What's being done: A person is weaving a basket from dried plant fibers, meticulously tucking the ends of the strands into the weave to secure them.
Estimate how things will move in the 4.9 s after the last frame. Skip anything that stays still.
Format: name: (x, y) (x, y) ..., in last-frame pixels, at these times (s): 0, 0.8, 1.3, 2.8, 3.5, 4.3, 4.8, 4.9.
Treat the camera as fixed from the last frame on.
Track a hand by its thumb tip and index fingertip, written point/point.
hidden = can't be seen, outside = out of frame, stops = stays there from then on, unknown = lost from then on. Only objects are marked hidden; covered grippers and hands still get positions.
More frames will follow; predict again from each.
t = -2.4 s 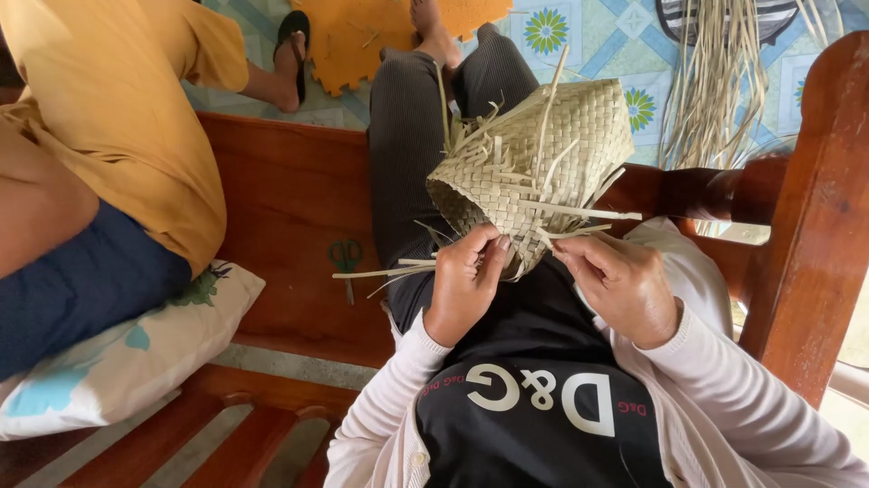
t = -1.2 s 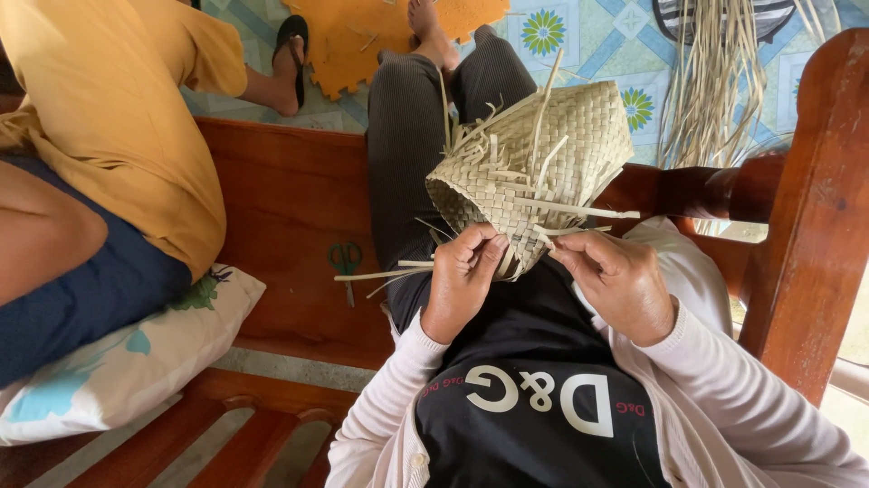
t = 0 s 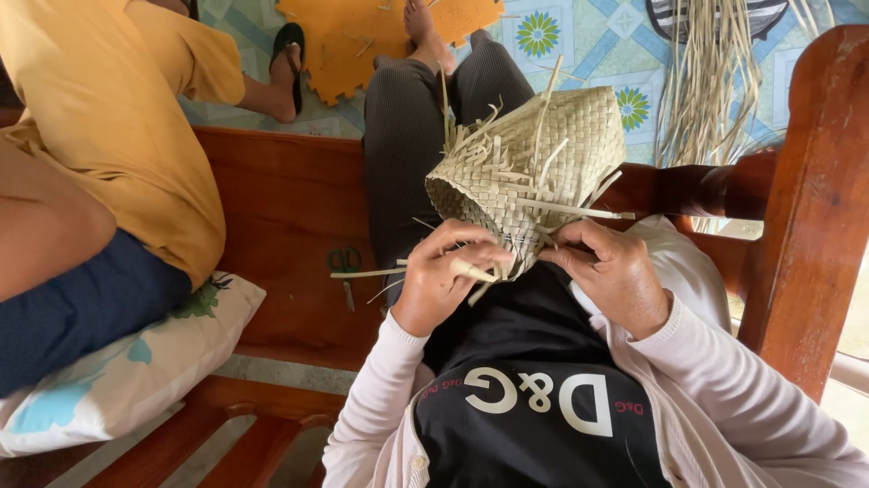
woven straw basket: (527, 172) (528, 173) (527, 175) (524, 174) (526, 167) (514, 162) (506, 163) (505, 162)
left hand: (497, 254)/(507, 257) (501, 249)/(501, 240) (504, 243)/(497, 238) (506, 244)/(479, 227) (496, 229)/(492, 242) (439, 210)/(480, 203) (503, 220)/(490, 218) (496, 219)/(487, 214)
right hand: (545, 249)/(559, 243) (544, 250)/(556, 243) (544, 252)/(553, 245) (538, 252)/(549, 246) (542, 252)/(535, 239) (529, 238)/(527, 229) (531, 244)/(524, 229) (535, 245)/(520, 227)

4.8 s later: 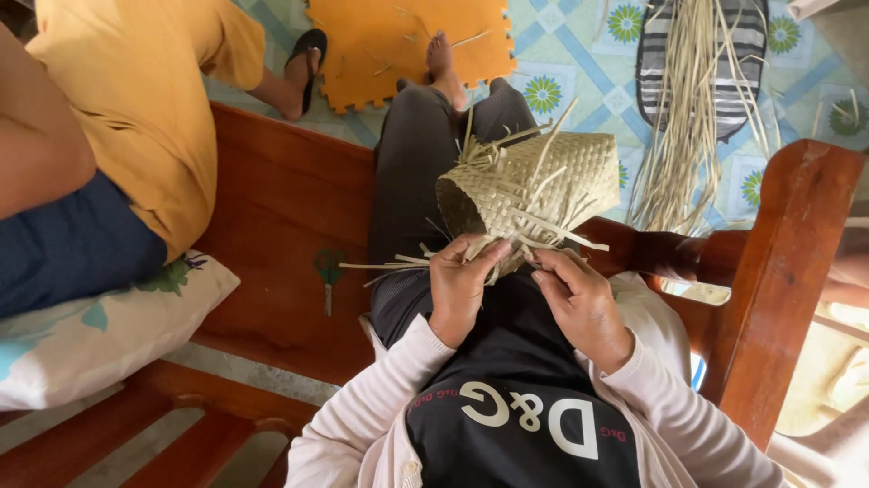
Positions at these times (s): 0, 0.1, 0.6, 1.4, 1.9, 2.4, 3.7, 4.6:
left hand: (513, 244)/(501, 240) (507, 241)/(498, 235) (508, 238)/(499, 237) (490, 234)/(480, 229) (483, 230)/(482, 233) (490, 231)/(487, 240) (501, 257)/(501, 266) (509, 257)/(516, 267)
right hand: (535, 271)/(531, 255) (539, 272)/(529, 253) (569, 281)/(536, 256) (594, 295)/(557, 273) (642, 288)/(638, 276) (551, 267)/(538, 262) (554, 273)/(541, 269) (563, 275)/(543, 275)

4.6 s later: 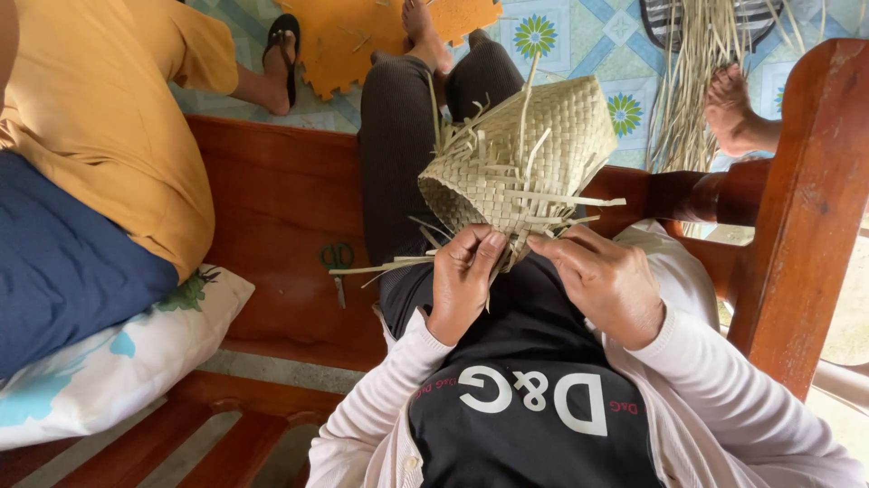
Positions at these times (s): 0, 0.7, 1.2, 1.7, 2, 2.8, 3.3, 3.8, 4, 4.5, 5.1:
left hand: (498, 232)/(505, 241) (498, 238)/(501, 237) (497, 237)/(499, 246) (508, 245)/(506, 251) (505, 249)/(506, 253) (494, 244)/(510, 247) (493, 238)/(497, 238) (493, 239)/(495, 238) (494, 238)/(495, 237) (501, 249)/(493, 244) (501, 242)/(494, 230)
right hand: (556, 244)/(534, 247) (556, 241)/(537, 242) (542, 250)/(539, 248) (537, 243)/(540, 241) (547, 239)/(550, 235) (541, 243)/(550, 235) (537, 248)/(545, 244) (536, 252)/(541, 247) (537, 246)/(543, 243) (534, 246)/(542, 243) (538, 252)/(530, 244)

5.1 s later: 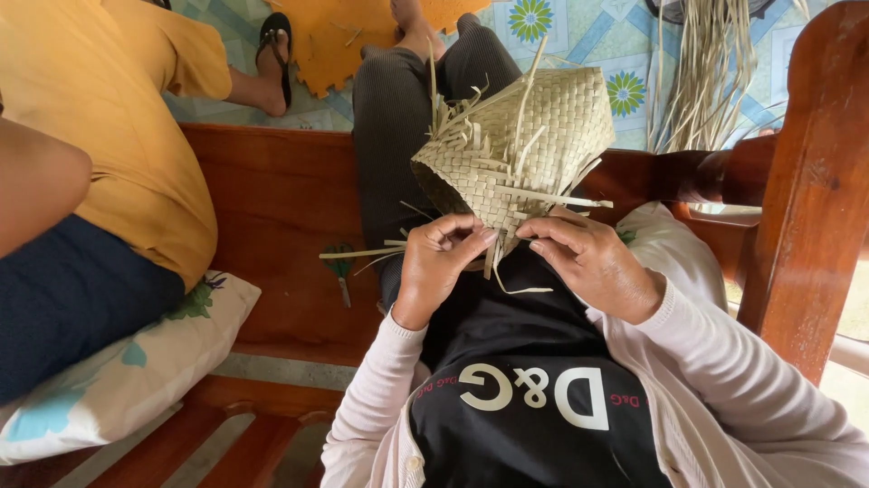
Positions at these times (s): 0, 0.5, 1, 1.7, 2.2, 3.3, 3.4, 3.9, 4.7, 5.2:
thin metal weaving tool: hidden hidden hidden hidden hidden (543, 230) (542, 231) (542, 234) (520, 222) (516, 224)
left hand: (495, 236)/(487, 224) (487, 237)/(482, 223) (510, 246)/(493, 234) (498, 235)/(485, 227) (491, 228)/(478, 215) (513, 242)/(501, 230) (508, 240)/(498, 228) (514, 242)/(502, 225) (504, 227)/(482, 221) (490, 215)/(481, 232)
right hand: (533, 245)/(524, 236) (534, 243)/(518, 233) (530, 242)/(516, 232) (526, 240)/(505, 223) (531, 241)/(509, 220) (531, 229)/(534, 230) (533, 230)/(536, 233) (528, 234)/(524, 232) (533, 228)/(530, 225) (535, 231)/(532, 223)

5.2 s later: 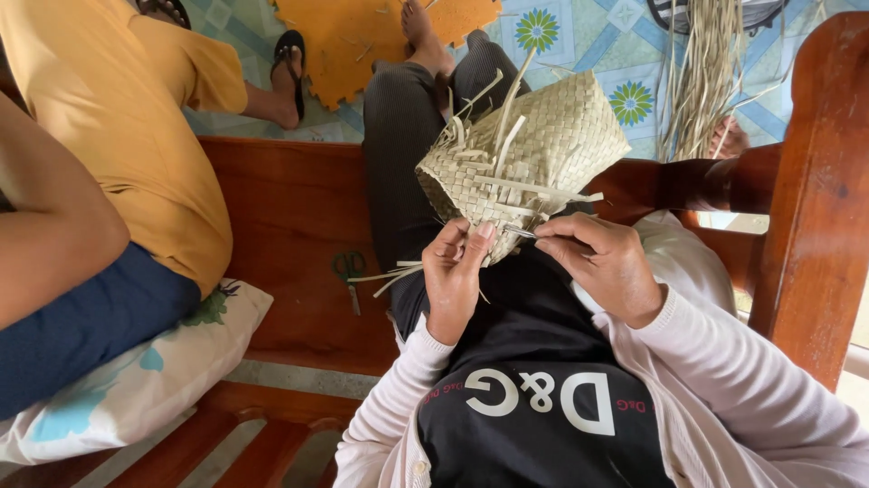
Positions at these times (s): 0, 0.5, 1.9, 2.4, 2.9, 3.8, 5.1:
woven straw basket: (521, 157) (519, 157) (528, 155) (526, 156) (526, 158) (521, 161) (522, 181)
thin metal weaving tool: (521, 232) (522, 232) (524, 236) (524, 241) (526, 245) (524, 245) (553, 271)
left hand: (496, 223)/(487, 240) (489, 223)/(484, 242) (483, 221)/(475, 231) (502, 241)/(487, 234) (499, 246)/(494, 236) (491, 249)/(483, 229) (527, 258)/(517, 221)
right hand: (540, 239)/(537, 230) (543, 239)/(540, 235) (542, 241)/(534, 240) (541, 243)/(537, 241) (541, 244)/(538, 241) (539, 246)/(538, 243) (537, 238)/(521, 238)

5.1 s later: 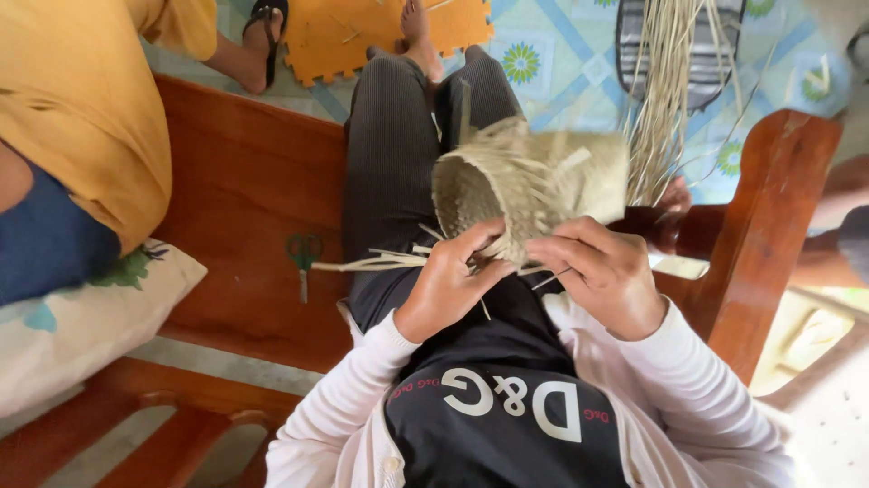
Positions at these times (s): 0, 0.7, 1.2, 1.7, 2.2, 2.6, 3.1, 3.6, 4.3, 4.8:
woven straw basket: (530, 190) (526, 197) (528, 196) (525, 197) (528, 196) (536, 185) (517, 189) (513, 185) stops
thin metal weaving tool: (550, 279) (513, 281) (506, 287) (543, 273) (537, 262) (532, 253) (526, 242) (511, 237) (517, 240) (521, 240)
left hand: (516, 265)/(512, 228) (494, 250)/(497, 221) (493, 237)/(496, 227) (475, 221)/(490, 225) (478, 223)/(488, 213) (495, 235)/(491, 200) (485, 239)/(488, 215) (486, 235)/(491, 228) (488, 236)/(488, 255) (489, 238)/(491, 265)
right hand: (539, 246)/(524, 244) (520, 249)/(520, 245) (513, 255)/(511, 248) (545, 256)/(562, 231) (533, 263)/(501, 248) (531, 260)/(512, 236) (538, 265)/(531, 243) (531, 262)/(519, 245) (525, 260)/(512, 248) (541, 263)/(526, 252)

